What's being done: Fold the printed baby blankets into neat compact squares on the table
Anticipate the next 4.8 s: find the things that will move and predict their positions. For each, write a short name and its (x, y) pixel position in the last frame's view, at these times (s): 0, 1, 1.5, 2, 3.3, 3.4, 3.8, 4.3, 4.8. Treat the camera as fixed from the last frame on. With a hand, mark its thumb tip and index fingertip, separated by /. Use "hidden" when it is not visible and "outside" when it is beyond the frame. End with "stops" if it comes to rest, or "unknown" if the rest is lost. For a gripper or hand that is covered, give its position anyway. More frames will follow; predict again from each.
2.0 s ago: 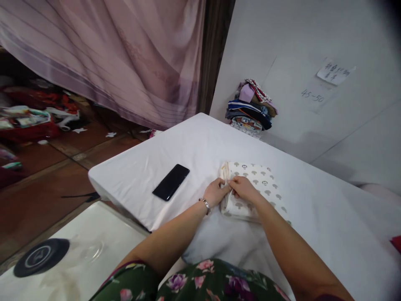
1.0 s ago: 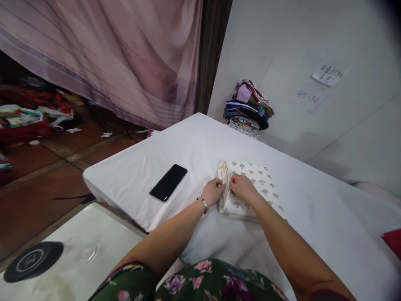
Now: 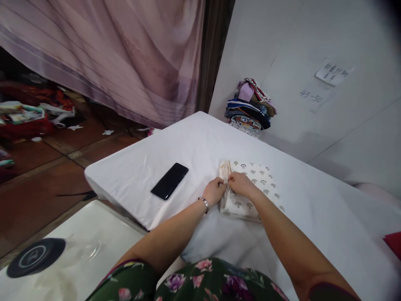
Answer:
right hand: (231, 183)/(229, 184) (231, 184)/(229, 184) (228, 183)/(229, 184) (230, 183)/(230, 182) (229, 183)/(229, 179) (228, 182)/(227, 181) (232, 185)/(225, 179) (257, 186)/(253, 179) (276, 185)/(275, 180)

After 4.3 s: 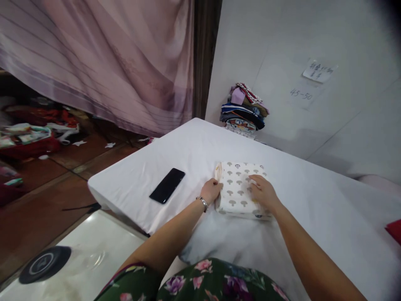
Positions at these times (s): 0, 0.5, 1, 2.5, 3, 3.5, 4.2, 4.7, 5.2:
left hand: (221, 185)/(218, 188) (220, 184)/(218, 182) (220, 185)/(217, 178) (238, 179)/(229, 166) (239, 190)/(238, 178) (225, 205)/(236, 197) (233, 211)/(236, 202) (241, 205)/(236, 190) (239, 174)/(230, 162)
right hand: (251, 185)/(247, 178) (270, 182)/(270, 178) (263, 176)/(267, 170) (252, 185)/(251, 173) (280, 203)/(274, 193) (282, 215)/(277, 199) (277, 214)/(272, 197) (260, 208)/(258, 196) (253, 175)/(254, 167)

